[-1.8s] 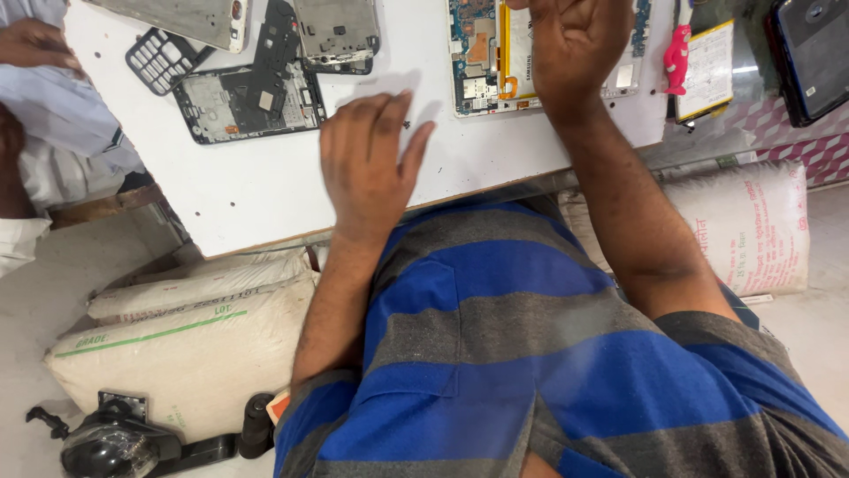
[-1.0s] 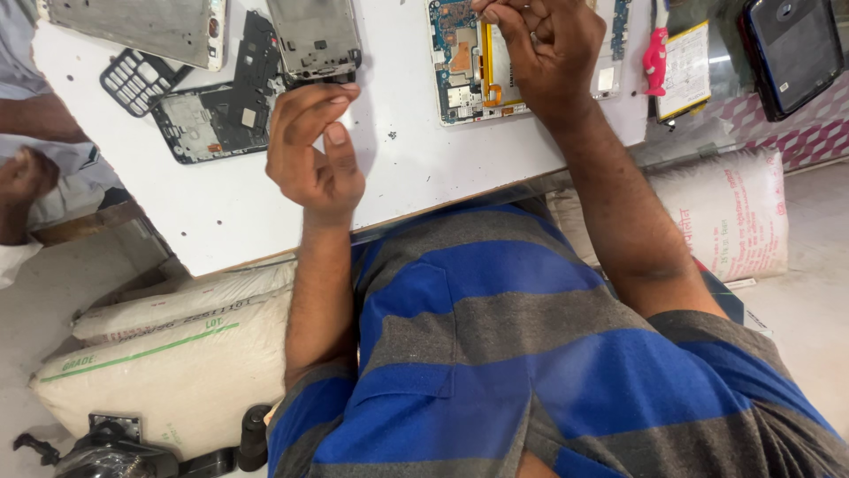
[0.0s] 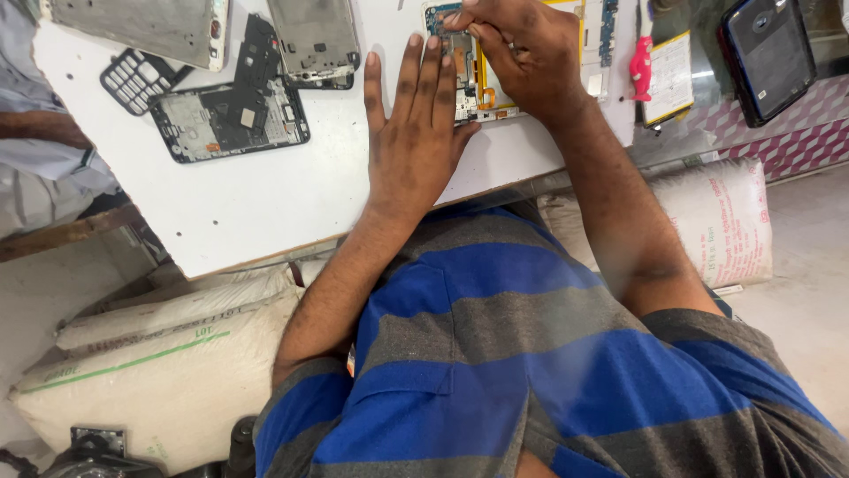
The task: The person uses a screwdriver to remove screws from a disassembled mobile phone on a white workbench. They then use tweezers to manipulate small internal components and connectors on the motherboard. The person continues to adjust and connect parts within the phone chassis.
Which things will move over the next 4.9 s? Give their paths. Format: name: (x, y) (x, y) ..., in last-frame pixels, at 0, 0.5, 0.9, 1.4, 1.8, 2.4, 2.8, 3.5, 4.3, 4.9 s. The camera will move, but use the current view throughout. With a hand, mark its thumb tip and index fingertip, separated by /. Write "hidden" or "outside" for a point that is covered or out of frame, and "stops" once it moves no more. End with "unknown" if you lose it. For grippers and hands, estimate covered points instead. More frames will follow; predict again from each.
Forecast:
copper-coloured tweezers: (464, 19) (476, 9) (477, 5) outside (487, 8) outside outside outside hidden hidden
left hand: (480, 130)/(446, 61) (473, 129)/(444, 71) (474, 127)/(443, 69) (475, 125)/(443, 68) (477, 122)/(444, 66) (475, 121)/(444, 64) (465, 70)/(447, 44) (432, 71)/(421, 63) (369, 138)/(372, 127) (360, 134)/(359, 124)
right hand: (471, 21)/outside (476, 16)/outside (467, 15)/outside (481, 4)/outside (475, 16)/outside (476, 9)/outside outside outside (511, 7)/(523, 41) outside/(537, 28)

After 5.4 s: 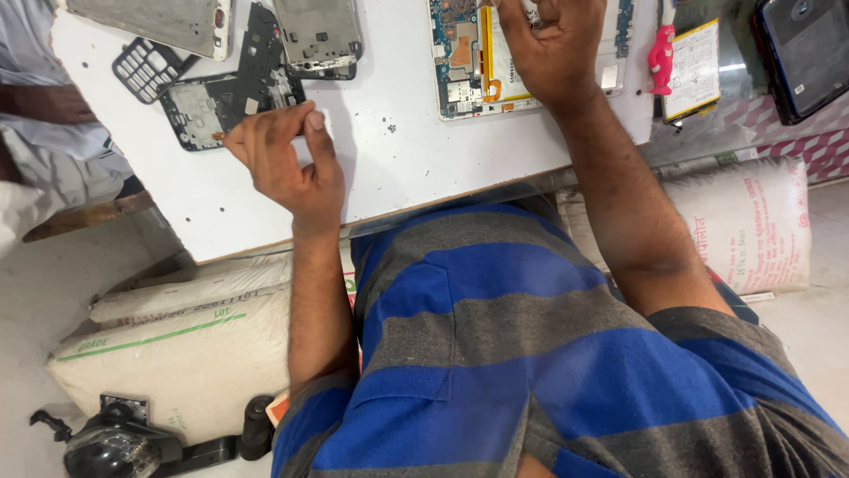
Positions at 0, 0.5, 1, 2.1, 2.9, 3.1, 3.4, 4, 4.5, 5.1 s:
copper-coloured tweezers: hidden hidden outside hidden hidden hidden (474, 8) outside outside outside
left hand: (313, 111)/(312, 108) (314, 107)/(315, 108) (316, 104)/(313, 102) (412, 268)/(395, 278) (439, 168)/(431, 137) (417, 170)/(404, 136) (378, 220)/(374, 203) (361, 258)/(343, 264) (423, 66)/outside (439, 68)/outside
right hand: outside outside outside outside (446, 5)/outside outside (437, 2)/outside outside outside outside

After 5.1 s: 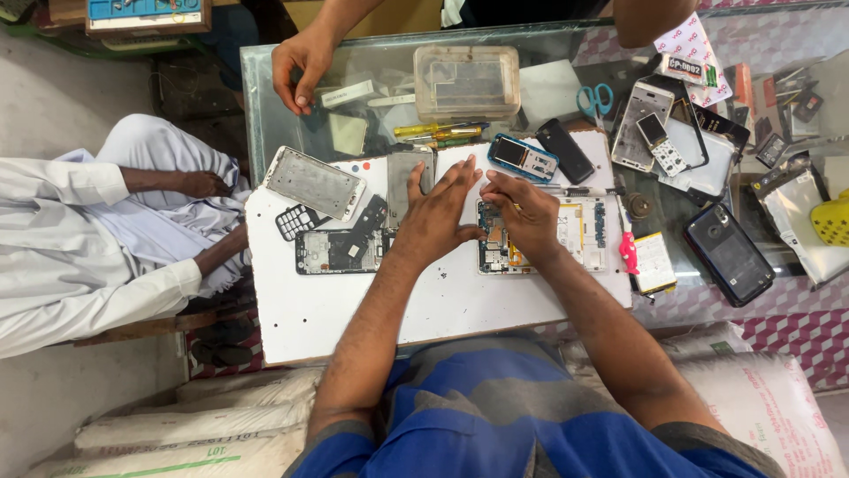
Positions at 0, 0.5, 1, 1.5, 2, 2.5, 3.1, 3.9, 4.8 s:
left hand: (484, 241)/(471, 158) (483, 240)/(478, 170) (483, 241)/(476, 172) (483, 241)/(472, 169) (482, 240)/(472, 169) (485, 242)/(477, 173) (485, 242)/(483, 178) (489, 222)/(484, 193) (480, 204)/(476, 201)

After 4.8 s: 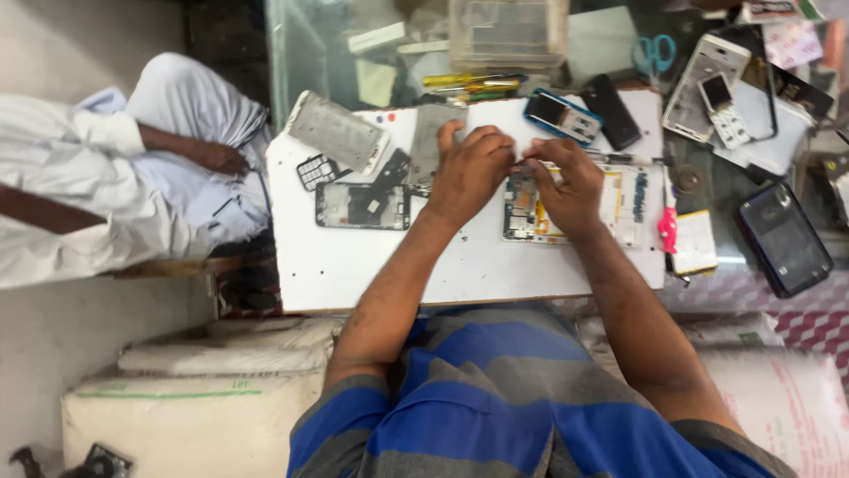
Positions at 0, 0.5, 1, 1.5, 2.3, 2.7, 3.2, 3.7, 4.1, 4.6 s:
copper-coloured tweezers: (529, 158) (526, 154) (523, 152) (543, 146) (547, 148) (551, 149) (522, 153) (535, 146) (532, 154) (553, 170)
left hand: (513, 165)/(509, 162) (511, 163)/(510, 156) (515, 162)/(513, 151) (509, 170)/(510, 155) (499, 180)/(493, 175) (451, 216)/(446, 210) (442, 232)/(438, 223) (430, 228)/(425, 230) (436, 232)/(428, 227) (435, 223)/(429, 215)
right hand: (528, 160)/(534, 145) (524, 158)/(528, 137) (521, 161)/(529, 135) (538, 153)/(562, 117) (539, 151)/(570, 119) (544, 151)/(568, 129) (528, 149)/(543, 138) (532, 155)/(556, 132) (527, 154)/(554, 127) (545, 171)/(576, 139)

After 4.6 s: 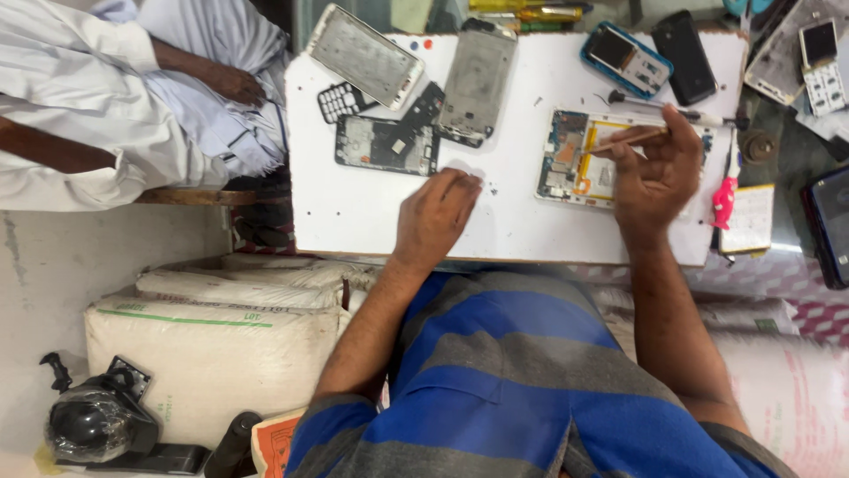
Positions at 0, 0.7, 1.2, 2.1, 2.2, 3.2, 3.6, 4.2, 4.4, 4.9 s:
left hand: (480, 189)/(474, 180) (482, 187)/(491, 182) (478, 187)/(486, 184) (472, 203)/(467, 203) (474, 201)/(468, 201) (467, 212)/(469, 203) (471, 208)/(477, 197) (470, 207)/(473, 197) (471, 205)/(475, 196) (460, 194)/(457, 188)
right hand: (617, 140)/(666, 105) (618, 144)/(665, 110) (616, 149)/(660, 118) (623, 151)/(677, 117) (625, 151)/(674, 120) (621, 153)/(669, 124) (620, 153)/(665, 125) (620, 154)/(668, 121) (620, 153)/(667, 122) (629, 149)/(679, 117)

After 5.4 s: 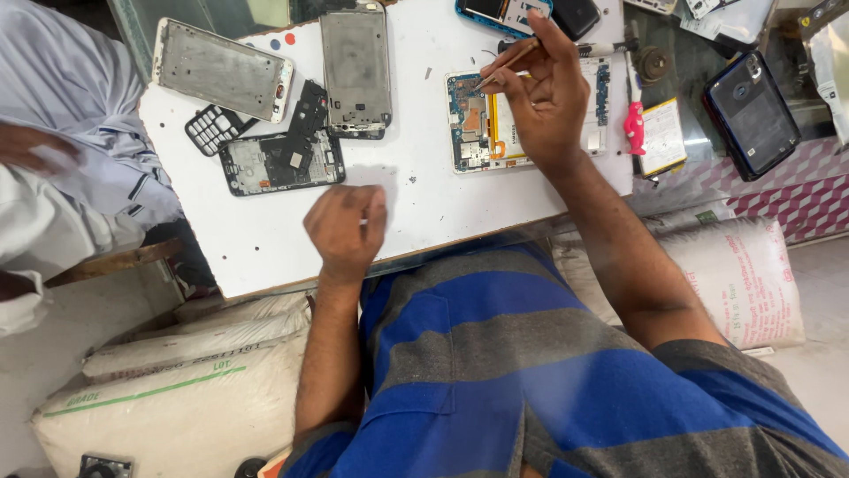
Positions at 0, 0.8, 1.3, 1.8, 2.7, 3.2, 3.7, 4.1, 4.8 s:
copper-coloured tweezers: (505, 65) (483, 95) (477, 94) (475, 97) (472, 102) (476, 100) (468, 98) stops
left hand: (380, 188)/(378, 192) (330, 181)/(333, 187) (331, 176)/(334, 183) (335, 173)/(335, 181) (336, 173)/(336, 180) (332, 173)/(335, 181) (335, 174)/(337, 180) (368, 161)/(362, 159) (451, 117)/(445, 111)
right hand: (500, 70)/(531, 16) (470, 105)/(484, 62) (465, 106)/(472, 77) (453, 115)/(439, 103) (476, 104)/(469, 73) (478, 101)/(476, 70) (469, 101)/(463, 68) (469, 101)/(463, 69) (471, 94)/(469, 65)

